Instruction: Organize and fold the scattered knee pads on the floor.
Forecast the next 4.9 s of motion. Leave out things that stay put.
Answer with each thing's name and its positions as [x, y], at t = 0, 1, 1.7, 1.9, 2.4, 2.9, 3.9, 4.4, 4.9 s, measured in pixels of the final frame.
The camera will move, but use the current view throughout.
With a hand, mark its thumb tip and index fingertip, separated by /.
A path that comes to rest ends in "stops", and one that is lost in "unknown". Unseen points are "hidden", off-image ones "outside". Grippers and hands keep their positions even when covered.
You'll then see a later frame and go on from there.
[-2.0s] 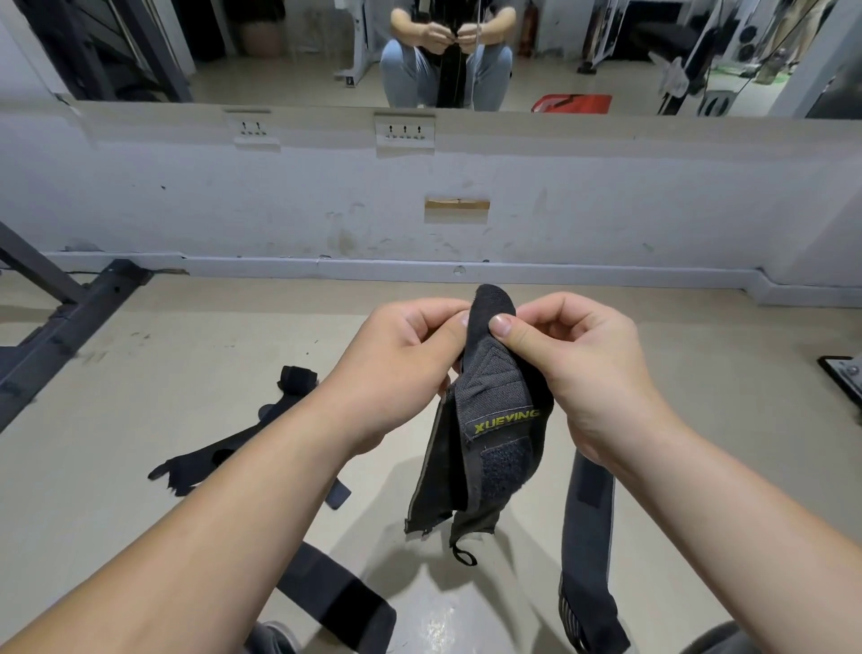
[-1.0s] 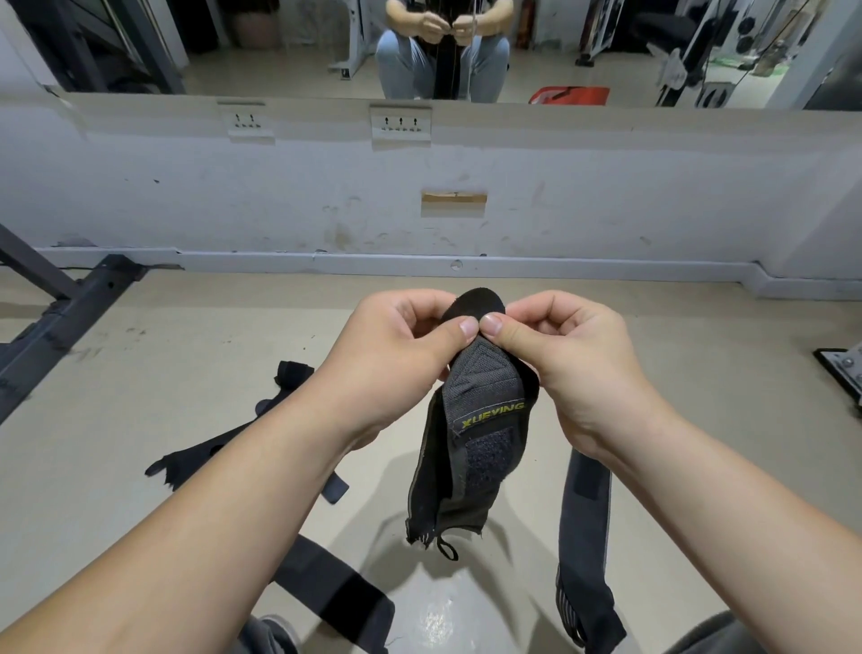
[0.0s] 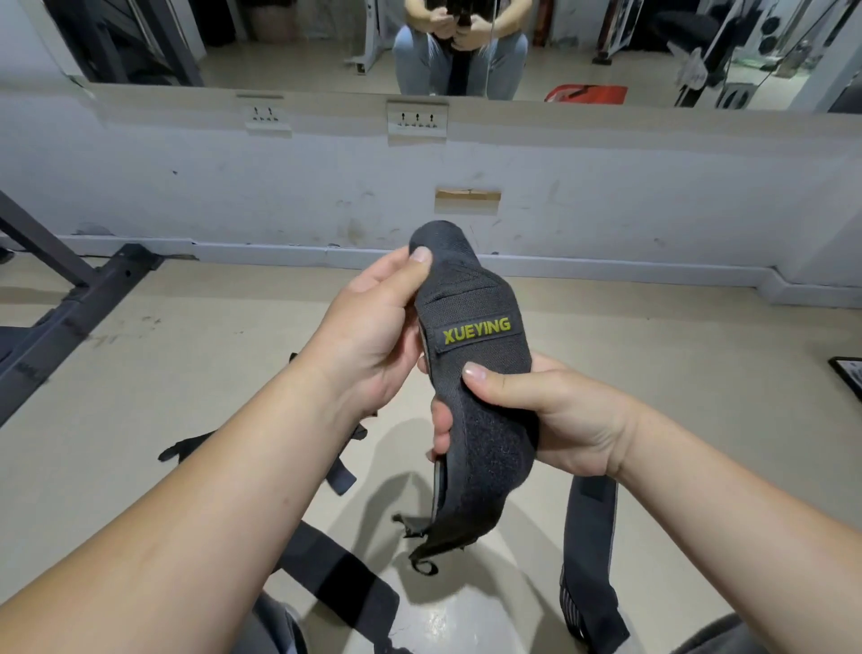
black XUEYING wrap pair with rounded tab: [478, 398] [546, 473] [534, 449] [536, 452] [534, 468] stops
black XTEP wrap: hidden [290, 452] [290, 452] [290, 452] [290, 452] [290, 465] [380, 298] [511, 413] [432, 362]
black XUEYING wrap: hidden hidden hidden hidden [278, 466] [262, 474] [378, 333] [613, 268] [581, 295]
left hand: [425, 253]/[447, 259] [545, 508]/[550, 512] [508, 508]/[506, 490] [516, 508]/[518, 485] [430, 492]/[433, 489] [319, 471]/[326, 432] [371, 194]/[379, 227] [530, 300]/[536, 309] [429, 243]/[455, 271]
right hand: [455, 380]/[431, 396] [597, 382]/[592, 377] [571, 416]/[585, 399] [519, 458]/[523, 434] [457, 456]/[462, 457] [408, 463]/[407, 459] [379, 376]/[365, 288] [568, 282]/[518, 280] [571, 298]/[526, 316]

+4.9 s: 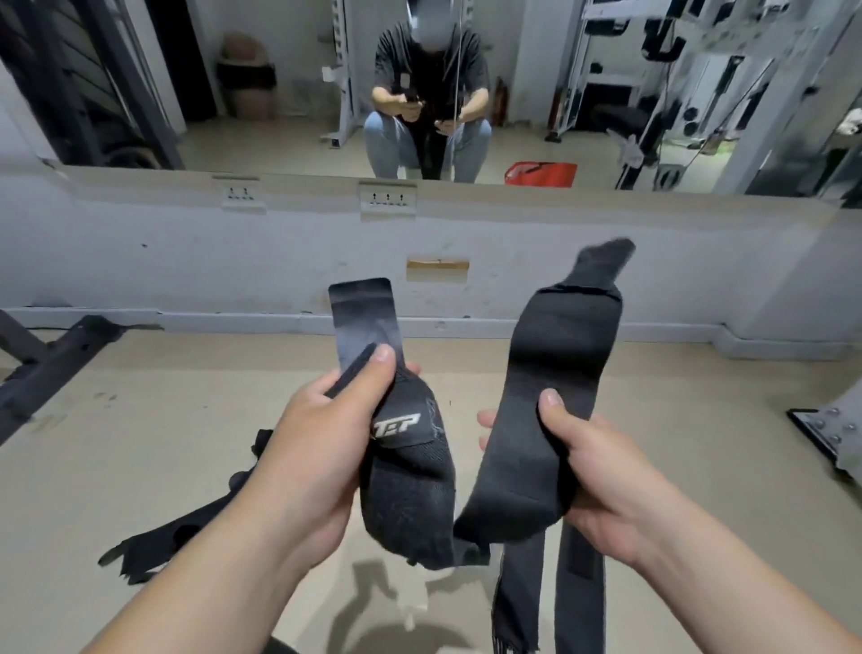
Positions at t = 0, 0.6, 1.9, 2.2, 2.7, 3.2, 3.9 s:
black XTEP wrap: [404, 458] [407, 491] [437, 507] [438, 520] [438, 516] [414, 506] [421, 519]
black XUEYING wrap: [545, 411] [531, 466] [544, 498] [524, 504] [561, 499] [522, 475] [515, 496]
left hand: [397, 352]/[424, 374] [411, 379]/[433, 371] [433, 379]/[461, 425] [434, 387]/[456, 424] [438, 385]/[452, 425] [416, 373]/[428, 404] [413, 379]/[423, 391]
right hand: [538, 392]/[497, 409] [538, 405]/[500, 385] [505, 402]/[473, 419] [514, 440]/[479, 388] [543, 371]/[519, 417] [519, 404]/[507, 393] [519, 392]/[508, 380]

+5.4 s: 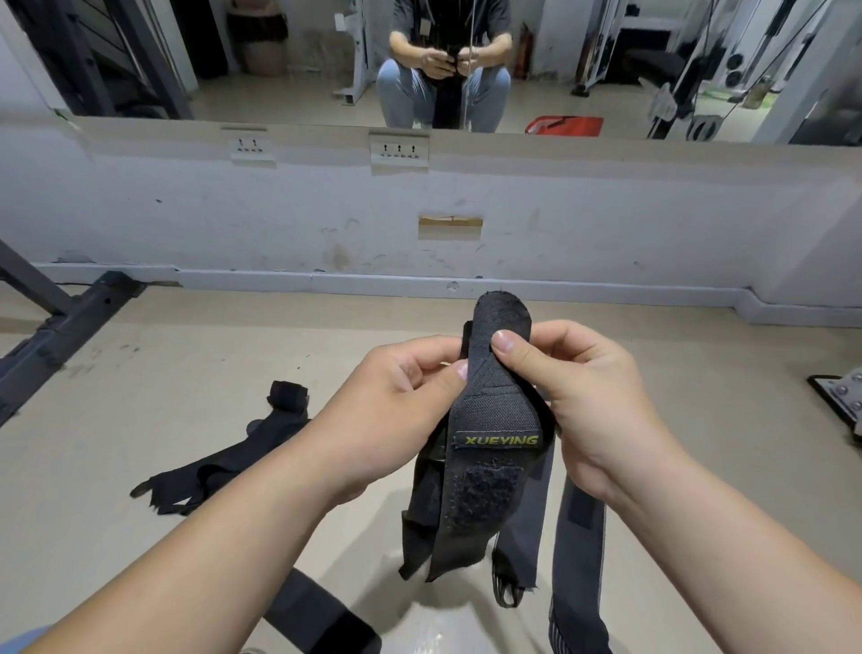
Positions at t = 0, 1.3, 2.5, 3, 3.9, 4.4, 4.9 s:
black XTEP wrap: [424, 492] [440, 514] [499, 495] [524, 475] [470, 520] [478, 461] [484, 463]
black XUEYING wrap: [485, 452] [495, 461] [505, 457] [542, 460] [477, 502] [480, 437] [485, 439]
left hand: [464, 365]/[499, 360] [471, 359]/[502, 382] [500, 389]/[513, 380] [536, 491]/[542, 506] [468, 546]/[481, 553] [472, 466]/[466, 470] [469, 507]/[464, 479]
right hand: [493, 340]/[503, 344] [500, 336]/[526, 342] [481, 351]/[446, 380] [564, 318]/[523, 352] [503, 450]/[502, 444] [508, 403]/[502, 393] [512, 434]/[519, 413]

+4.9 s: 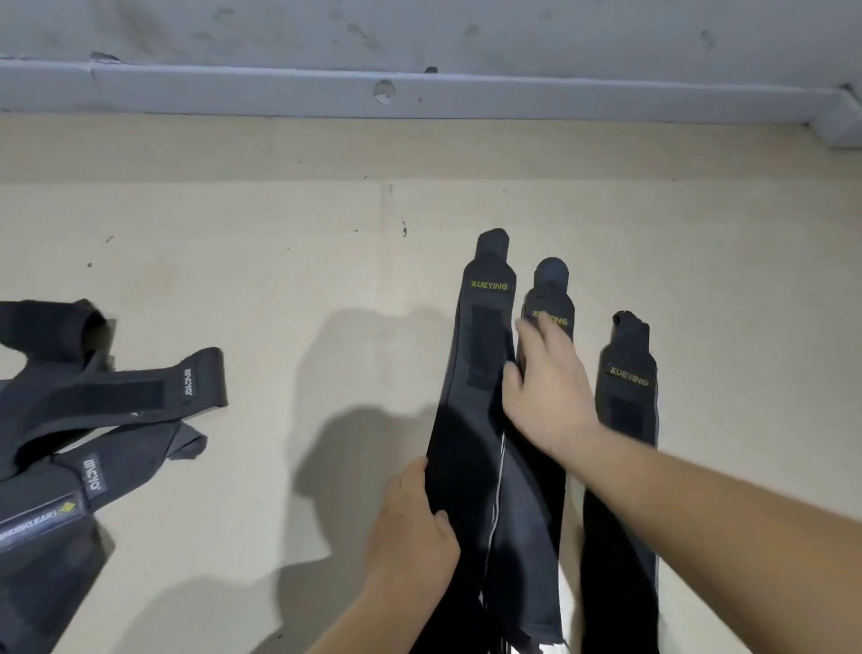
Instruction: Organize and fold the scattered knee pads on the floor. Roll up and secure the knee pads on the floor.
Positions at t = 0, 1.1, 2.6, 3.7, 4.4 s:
black XTEP wrap: [465, 438] [490, 455] [499, 520] stops
black XUEYING wrap: [471, 411] [490, 441] [499, 474] stops
black wrap with small white end label: [114, 398] [114, 398] [114, 398] [68, 415] hidden
left hand: [438, 506]/[427, 450] [471, 507]/[452, 447] [256, 584]/[252, 568] outside unknown
right hand: [511, 366]/[520, 323] [535, 463]/[573, 419] outside outside unknown

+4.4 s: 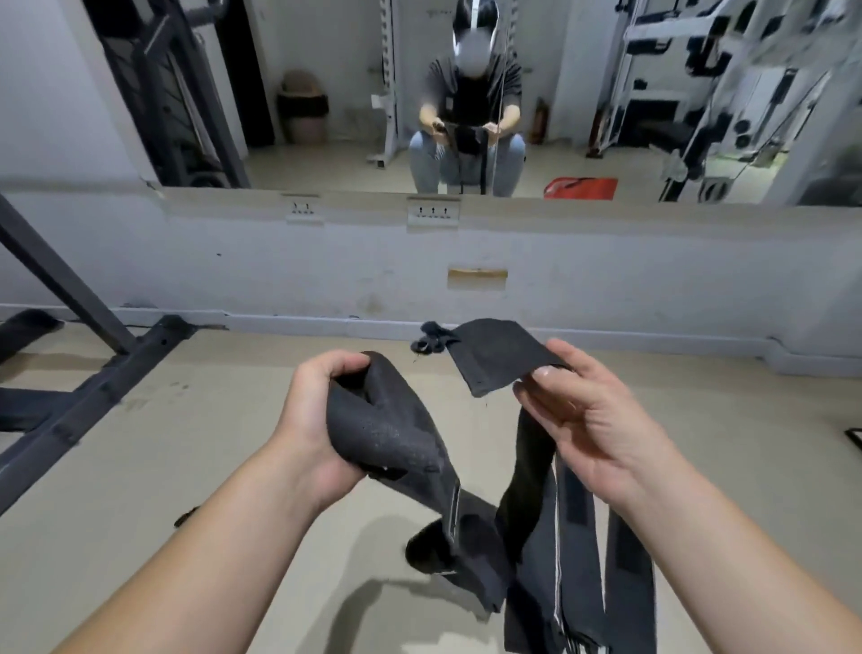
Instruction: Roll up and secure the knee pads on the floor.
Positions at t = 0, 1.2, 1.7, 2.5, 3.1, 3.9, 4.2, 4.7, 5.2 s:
worn black JINCYO wrap: [411, 452] [372, 481] [395, 465] [475, 614] [467, 618] outside [486, 589] [447, 455] [465, 467]
plain black wrap with thumb loop: [519, 405] [454, 470] [467, 457] [480, 449] [522, 487] [510, 436] [504, 443] [540, 378] [505, 362]
left hand: [379, 364]/[385, 381] [364, 422]/[365, 395] [358, 423]/[377, 404] [443, 603]/[437, 602] outside/[481, 645] outside [498, 591]/[480, 598] [434, 433]/[470, 409] [448, 422]/[480, 387]
right hand: [532, 381]/[535, 344] [453, 404]/[447, 412] [472, 401]/[466, 400] [507, 399]/[499, 398] [526, 454]/[528, 463] [522, 397]/[529, 411] [499, 403]/[508, 407] [564, 341]/[564, 333] [495, 373]/[484, 363]

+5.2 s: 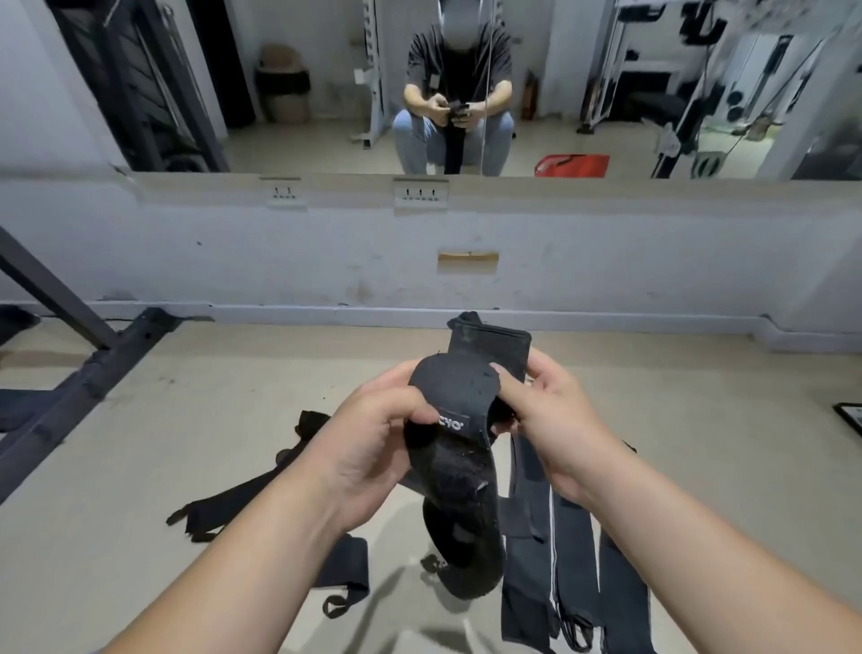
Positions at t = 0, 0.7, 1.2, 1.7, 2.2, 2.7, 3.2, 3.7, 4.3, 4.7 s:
worn black JINCYO wrap: [455, 465] [439, 455] [427, 493] [395, 429] [366, 460] [430, 510] [433, 449] [419, 486] [452, 519] [417, 539]
plain black wrap with thumb loop: [496, 353] [489, 368] [481, 380] [443, 418] [477, 378] [490, 395] [486, 438] [507, 418] [527, 370] [506, 422]
left hand: [436, 420]/[469, 381] [428, 363]/[441, 331] [463, 393]/[459, 400] [368, 293]/[366, 303] [403, 382]/[390, 390] [481, 428]/[464, 435] [434, 349]/[437, 357] [448, 393]/[445, 404] [492, 425]/[473, 439] [478, 467]/[460, 469]
right hand: [486, 365]/[473, 355] [474, 352]/[456, 337] [482, 338]/[464, 342] [432, 527]/[424, 520] [472, 404]/[471, 401] [480, 376]/[472, 385] [474, 373]/[454, 410] [519, 355]/[501, 359] [558, 346]/[547, 347] [498, 359]/[503, 384]

